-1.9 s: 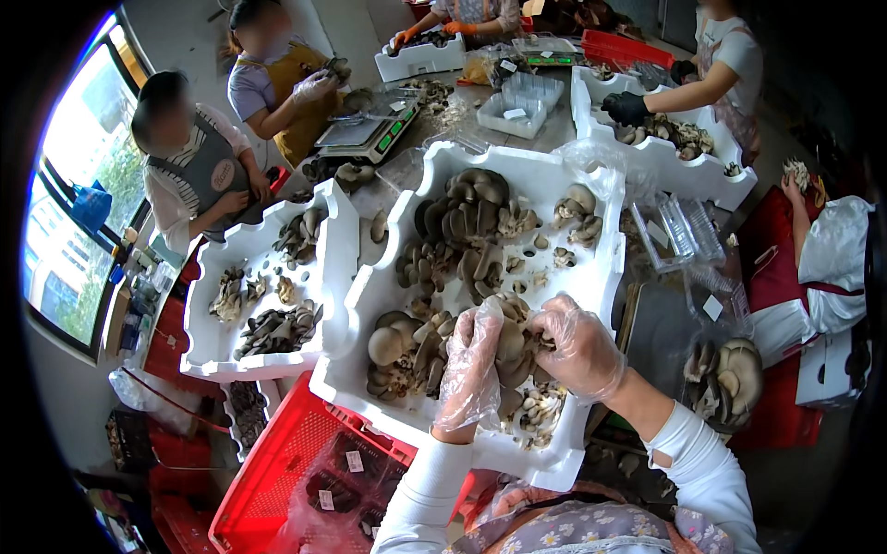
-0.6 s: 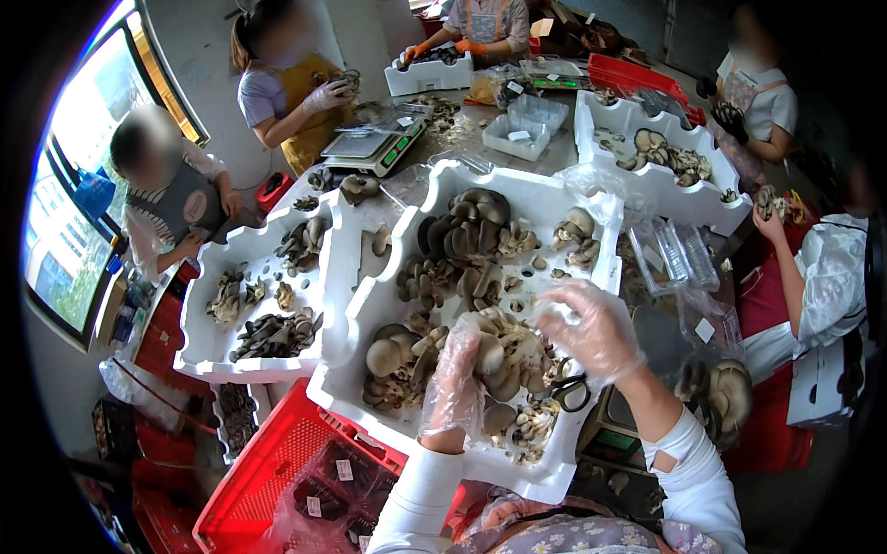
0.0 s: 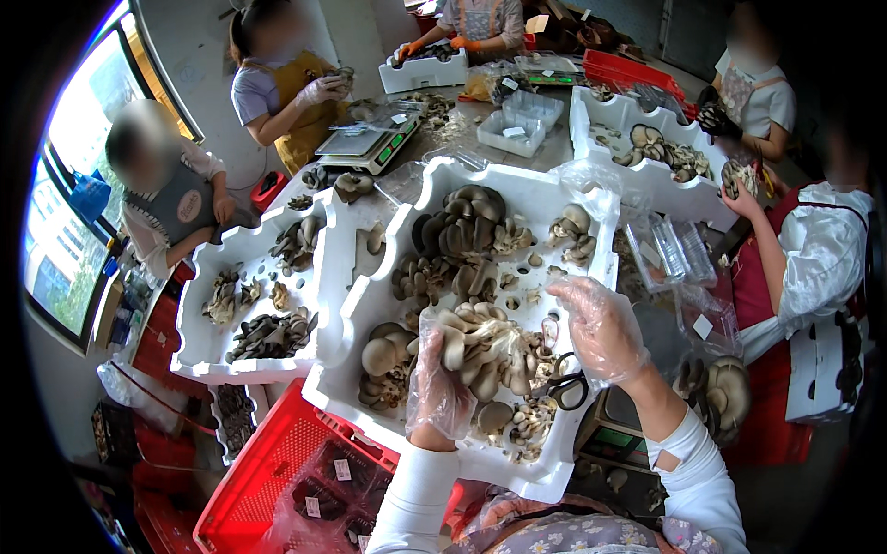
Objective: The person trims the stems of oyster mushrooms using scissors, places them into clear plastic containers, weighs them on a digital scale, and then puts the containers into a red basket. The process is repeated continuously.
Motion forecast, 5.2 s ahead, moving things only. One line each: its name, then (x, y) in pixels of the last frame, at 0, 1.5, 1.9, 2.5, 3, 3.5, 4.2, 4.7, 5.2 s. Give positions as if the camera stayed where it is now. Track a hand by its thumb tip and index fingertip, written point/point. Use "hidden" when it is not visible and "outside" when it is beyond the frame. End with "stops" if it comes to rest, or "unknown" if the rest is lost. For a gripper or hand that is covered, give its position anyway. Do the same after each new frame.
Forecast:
large many-stemmed oyster mushroom cluster: (496, 352) (499, 357) (548, 330) (522, 386) (562, 410) (560, 419) (587, 426) (558, 428) (547, 437)
left hand: (432, 328)/(463, 323) (439, 326)/(472, 322) (454, 347)/(478, 339) (446, 393)/(491, 359) (508, 398)/(549, 384) (510, 407)/(543, 399) (547, 412)/(575, 399) (492, 419)/(532, 402) (489, 424)/(526, 410)
right hand: (560, 305)/(557, 290) (553, 346)/(543, 313) (571, 326)/(536, 330) (542, 395)/(549, 353) (719, 393)/(736, 359) (697, 379)/(677, 364) (699, 371)/(690, 364) (700, 396)/(690, 380) (576, 472)/(565, 453)

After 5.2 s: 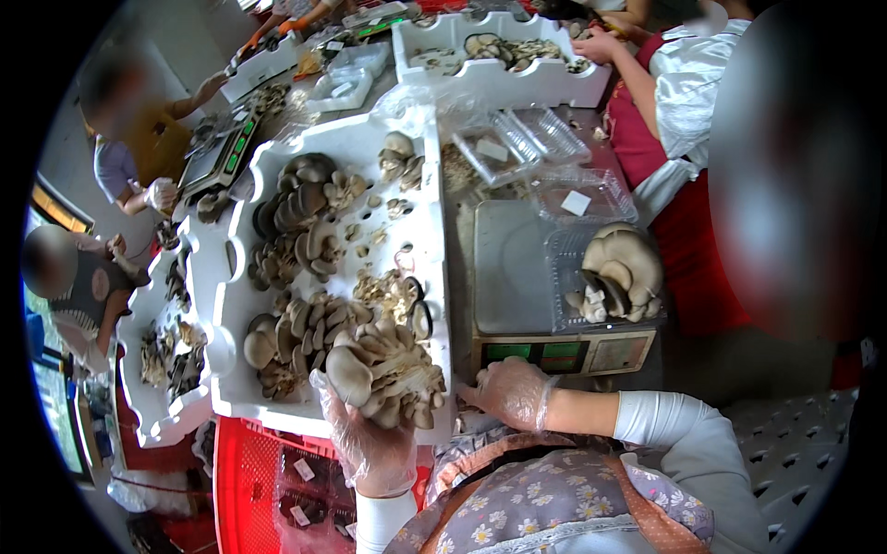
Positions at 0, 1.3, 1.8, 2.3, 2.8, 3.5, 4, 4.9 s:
large many-stemmed oyster mushroom cluster: (385, 375) (437, 350) (524, 305) (597, 269) (597, 269) (598, 264) (591, 268) (597, 259)
small white-stemmed oyster mushroom cluster: (596, 298) (620, 353) (588, 395) stops
left hand: (322, 378)/(359, 354) (379, 351)/(422, 347) (490, 297)/(510, 277) (569, 302)/(557, 280) (476, 301)/(474, 288) (567, 271)/(585, 216) (547, 254)/(538, 215) (565, 277)/(571, 229)
right hand: (486, 400)/(466, 383) (638, 348)/(639, 316) (592, 400)/(588, 372) (655, 320)/(665, 288) (692, 311)/(696, 290) (611, 316)/(624, 287) (602, 298)/(625, 271) (590, 299)/(608, 273)

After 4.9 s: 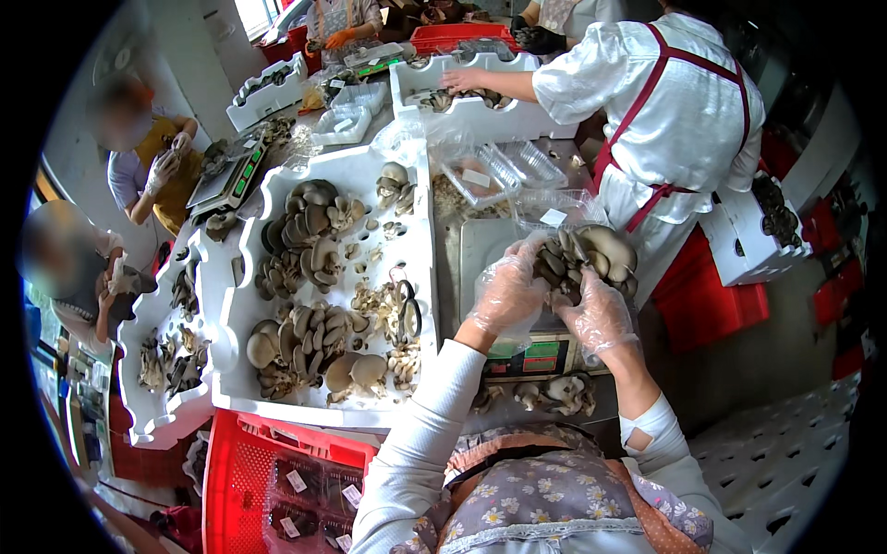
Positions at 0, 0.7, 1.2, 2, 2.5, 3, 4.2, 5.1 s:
large many-stemmed oyster mushroom cluster: (565, 263) (577, 230) (504, 303) (392, 332) (370, 385) (388, 374) (419, 390) (416, 389)
small dark oyster mushroom cluster: (488, 396) (488, 396) hidden hidden hidden hidden (512, 334) (518, 329)
left hand: (537, 279)/(540, 237) (564, 239)/(541, 180) (456, 272)/(456, 252) (315, 331)/(358, 300) (304, 388)/(341, 359) (330, 383)/(359, 356) (357, 380)/(397, 348) (357, 380)/(395, 346)
right hand: (561, 298)/(577, 274) (589, 270)/(593, 243) (512, 342)/(516, 288) (518, 384)/(516, 349) (485, 412)/(467, 373) (476, 412)/(466, 390) (503, 349)/(492, 304) (523, 343)/(506, 297)

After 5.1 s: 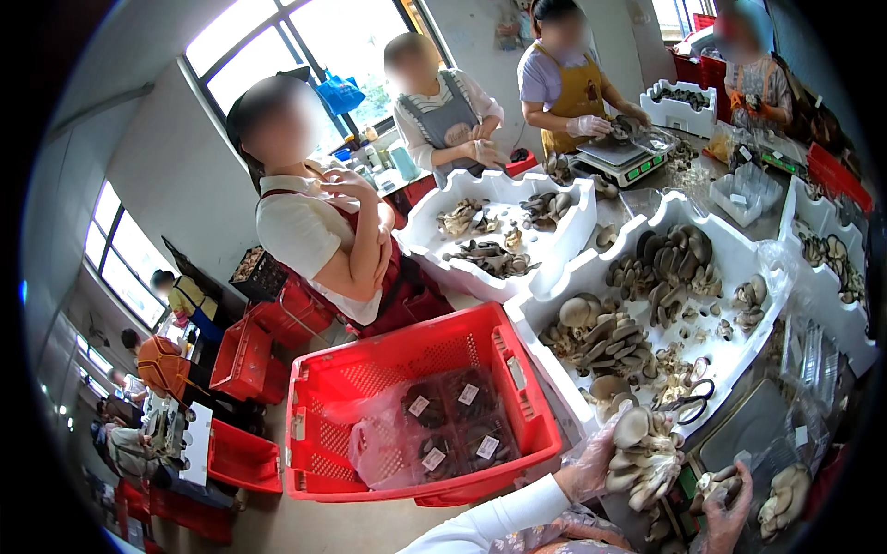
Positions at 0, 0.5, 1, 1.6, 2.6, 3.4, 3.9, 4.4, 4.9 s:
large many-stemmed oyster mushroom cluster: (644, 454) (644, 456) (652, 457) (638, 458) (642, 463) (608, 455) (591, 461) (616, 381) (641, 423)
small dark oyster mushroom cluster: (718, 488) (722, 486) (751, 489) (804, 466) (768, 466) stops
left hand: (628, 410)/(671, 418) (628, 407)/(673, 418) (630, 408)/(662, 425) (625, 407)/(654, 423) (629, 408)/(660, 428) (580, 403)/(627, 415) (572, 407)/(608, 417) (605, 336)/(624, 349) (665, 396)/(656, 392)
right hand: (710, 498)/(736, 460) (716, 500)/(743, 458) (746, 502)/(774, 461) (789, 484)/(821, 443) (778, 468)/(775, 447) (739, 511)/(749, 481) (655, 520)/(664, 508) (674, 500)/(679, 490) (696, 403)/(698, 392)

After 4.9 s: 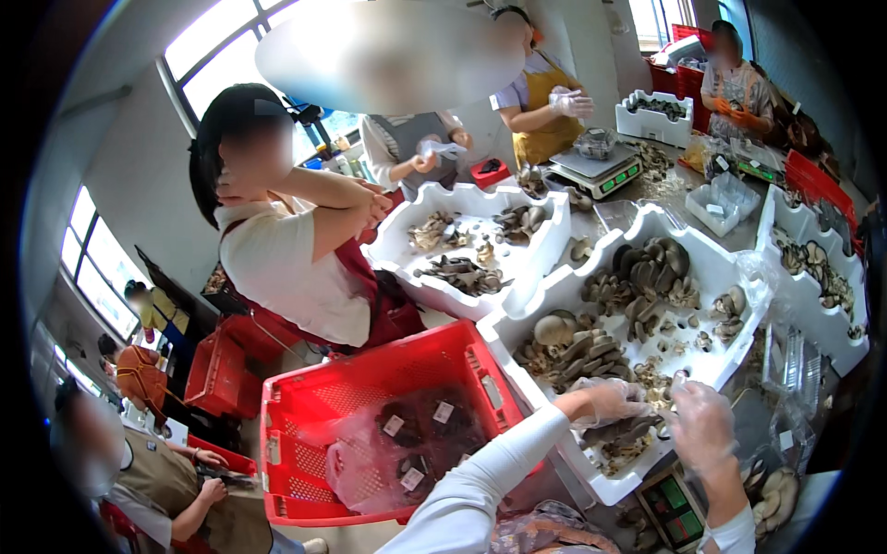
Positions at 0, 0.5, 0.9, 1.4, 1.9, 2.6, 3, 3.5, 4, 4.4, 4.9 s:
black-handled scissors: (665, 410) (678, 413) (689, 416) (695, 441) (702, 398) (673, 417) (674, 411) (684, 405) (680, 400) (695, 385) (676, 402)
oyster mushroom cluster with a broad round cap: (644, 317) (644, 317) (642, 316) (645, 311) (649, 344) (647, 380) (650, 372) (642, 367) (650, 352) (638, 333) (634, 324)
left hand: (645, 410)/(635, 406) (640, 421)/(642, 403) (644, 319)/(626, 296) (650, 303)/(649, 301) (633, 316)/(641, 324) (638, 362)/(653, 360) (632, 358)/(648, 354) (626, 362)/(634, 350) (647, 342)/(652, 334) (632, 339)/(632, 321) (639, 346)/(636, 314)
right hand: (677, 417)/(678, 405) (668, 416)/(667, 413) (695, 432)/(700, 407) (682, 454)/(700, 429) (686, 439)/(709, 401) (681, 450)/(692, 410) (677, 447)/(690, 412) (692, 438)/(702, 405) (683, 429)/(692, 398) (695, 410)/(706, 392) (673, 376)/(677, 376)

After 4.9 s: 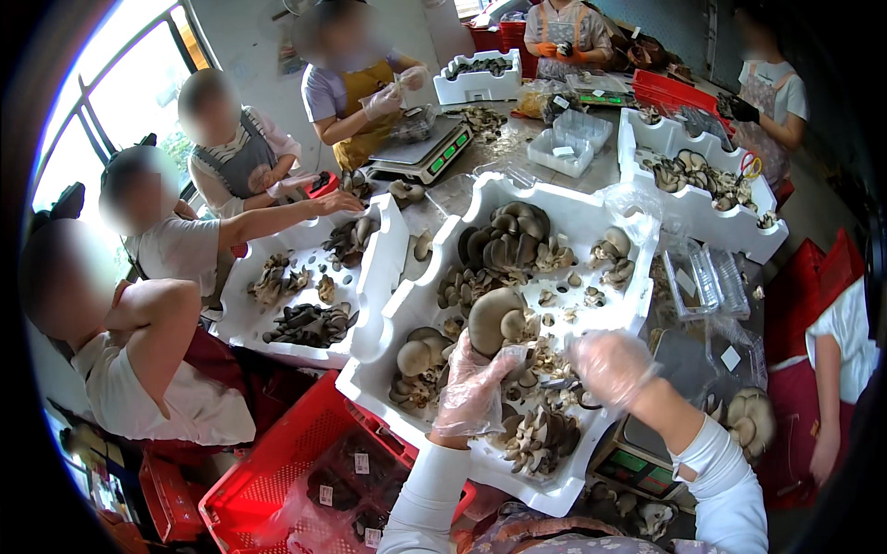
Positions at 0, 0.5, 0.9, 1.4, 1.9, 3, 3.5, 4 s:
oyster mushroom cluster with a broad round cap: (503, 328) (505, 328) (498, 326) (509, 321) (517, 323) (517, 342) (505, 341) (522, 356)
left hand: (517, 354)/(501, 315) (523, 357)/(506, 319) (493, 347)/(492, 323) (520, 345)/(508, 313) (525, 349)/(513, 317) (501, 361)/(509, 317) (500, 364)/(500, 316) (509, 382)/(519, 329)
right hand: (574, 362)/(579, 358) (536, 332)/(540, 323) (557, 314)/(558, 289) (545, 337)/(535, 309) (558, 332)/(544, 316) (558, 332)/(539, 328) (538, 350)/(527, 331) (578, 315)/(560, 321)

